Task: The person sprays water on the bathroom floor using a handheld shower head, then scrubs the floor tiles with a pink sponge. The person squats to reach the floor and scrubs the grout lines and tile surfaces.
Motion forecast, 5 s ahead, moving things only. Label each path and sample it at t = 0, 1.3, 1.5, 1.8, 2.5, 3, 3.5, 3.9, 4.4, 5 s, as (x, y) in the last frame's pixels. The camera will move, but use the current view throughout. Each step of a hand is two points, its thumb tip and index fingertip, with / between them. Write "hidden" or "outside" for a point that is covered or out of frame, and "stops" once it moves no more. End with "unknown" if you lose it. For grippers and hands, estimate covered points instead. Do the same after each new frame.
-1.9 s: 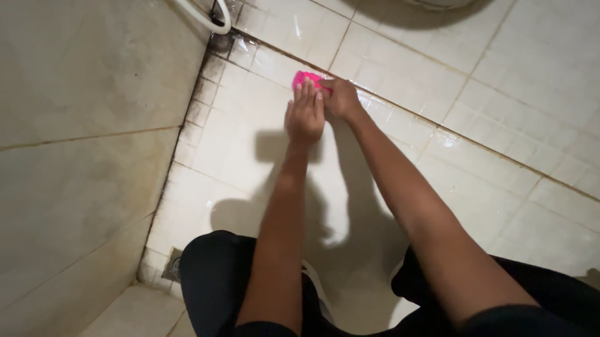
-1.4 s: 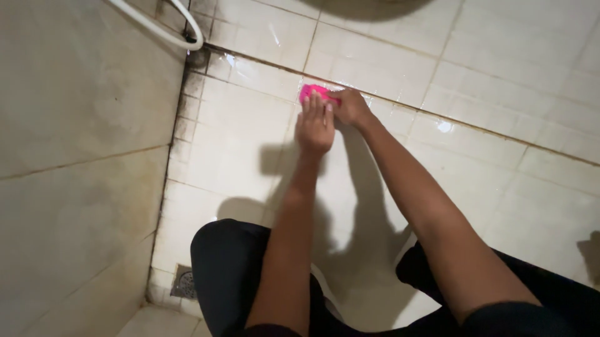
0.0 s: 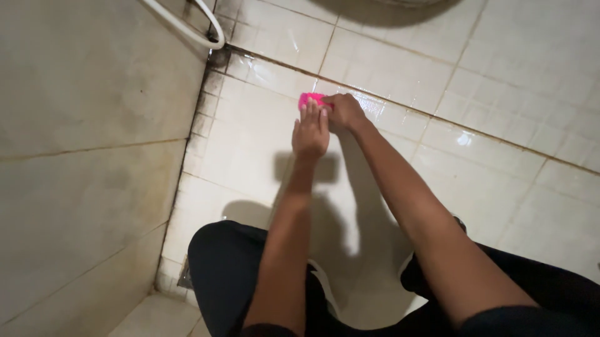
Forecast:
pink scrubbing sponge: (316, 103) (378, 119) (347, 104) (320, 91) (374, 126) (399, 134) (329, 103) (338, 111) (388, 134) (341, 120)
left hand: (325, 114)/(315, 101) (394, 131)/(376, 115) (360, 116)/(347, 102) (332, 102)/(318, 88) (391, 142)/(372, 125) (418, 150)/(395, 129) (339, 112)/(328, 103) (349, 123)/(337, 110) (408, 148)/(386, 130) (353, 132)/(338, 120)
right hand: (322, 109)/(321, 101) (387, 128)/(385, 116) (354, 112)/(354, 101) (325, 97)/(327, 89) (380, 134)/(383, 125) (403, 139)/(406, 139) (334, 110)/(342, 113) (343, 116)/(349, 118) (396, 138)/(399, 137) (345, 128)/(351, 126)

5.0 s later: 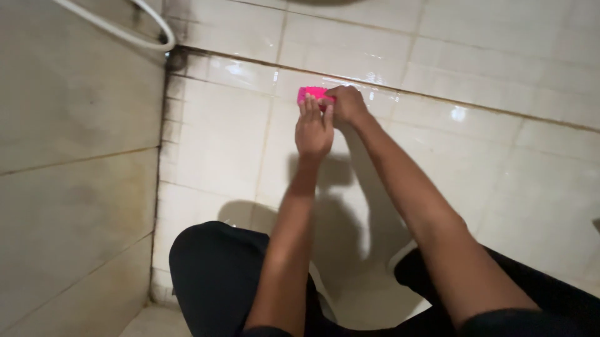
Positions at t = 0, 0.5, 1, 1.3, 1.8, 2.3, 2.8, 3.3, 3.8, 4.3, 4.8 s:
pink scrubbing sponge: (316, 97) (303, 97) (372, 119) (374, 115) (349, 104) (300, 97) (307, 116) (286, 92) (305, 121) (314, 143) (276, 138)
left hand: (330, 109)/(312, 97) (316, 110)/(299, 97) (391, 138)/(368, 115) (395, 133)/(371, 109) (365, 116)/(344, 99) (312, 105)/(294, 93) (319, 130)/(302, 115) (300, 102)/(282, 89) (319, 132)/(300, 117) (329, 154)/(311, 140) (284, 147)/(271, 137)
right hand: (321, 106)/(327, 103) (307, 103)/(313, 105) (377, 124)/(381, 120) (381, 119)/(383, 120) (356, 111)/(360, 108) (306, 101)/(310, 99) (316, 122)/(319, 123) (295, 96)/(299, 97) (315, 128)/(322, 130) (324, 146)/(327, 149) (283, 145)/(292, 145)

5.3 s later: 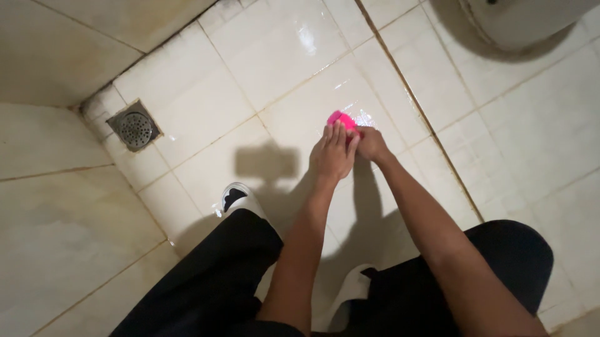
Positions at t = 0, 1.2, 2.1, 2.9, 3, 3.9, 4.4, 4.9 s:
pink scrubbing sponge: (343, 124) (294, 137) (273, 118) (284, 119) (275, 116) (302, 140) (304, 122) (312, 153)
left hand: (357, 138)/(340, 123) (305, 148)/(292, 136) (284, 124)/(273, 116) (296, 129)/(283, 118) (285, 123)/(273, 113) (313, 153)/(301, 140) (316, 132)/(306, 122) (326, 164)/(309, 151)
right hand: (350, 134)/(350, 137) (302, 145)/(305, 141) (281, 124)/(286, 123) (292, 123)/(295, 124) (281, 121)/(285, 121) (308, 148)/(315, 147) (310, 135)/(315, 133) (320, 162)/(323, 164)

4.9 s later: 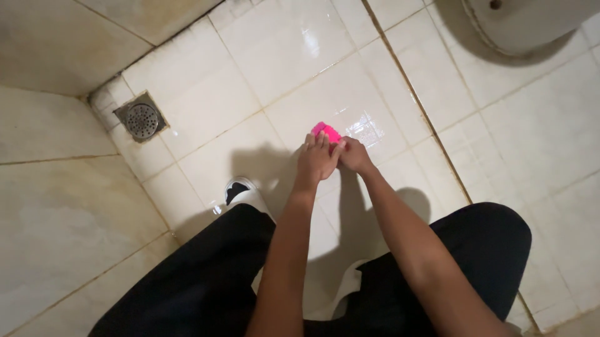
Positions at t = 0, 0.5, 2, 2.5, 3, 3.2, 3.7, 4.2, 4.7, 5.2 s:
pink scrubbing sponge: (327, 136) (330, 137) (343, 128) (341, 131) (347, 135) (340, 148) (327, 121) (351, 109) (355, 107) (328, 116)
left hand: (343, 145)/(324, 133) (346, 150)/(326, 134) (320, 153)/(316, 128) (331, 157)/(328, 134) (330, 154)/(325, 133) (332, 158)/(329, 135) (324, 144)/(327, 120) (349, 129)/(354, 106) (353, 128)/(355, 104) (329, 137)/(329, 116)
right hand: (335, 145)/(337, 148) (339, 148)/(341, 141) (347, 130)/(350, 134) (347, 136)/(349, 137) (352, 140)/(353, 144) (343, 154)/(343, 157) (332, 127)/(333, 126) (358, 116)/(358, 117) (357, 114)/(358, 115) (331, 123)/(331, 123)

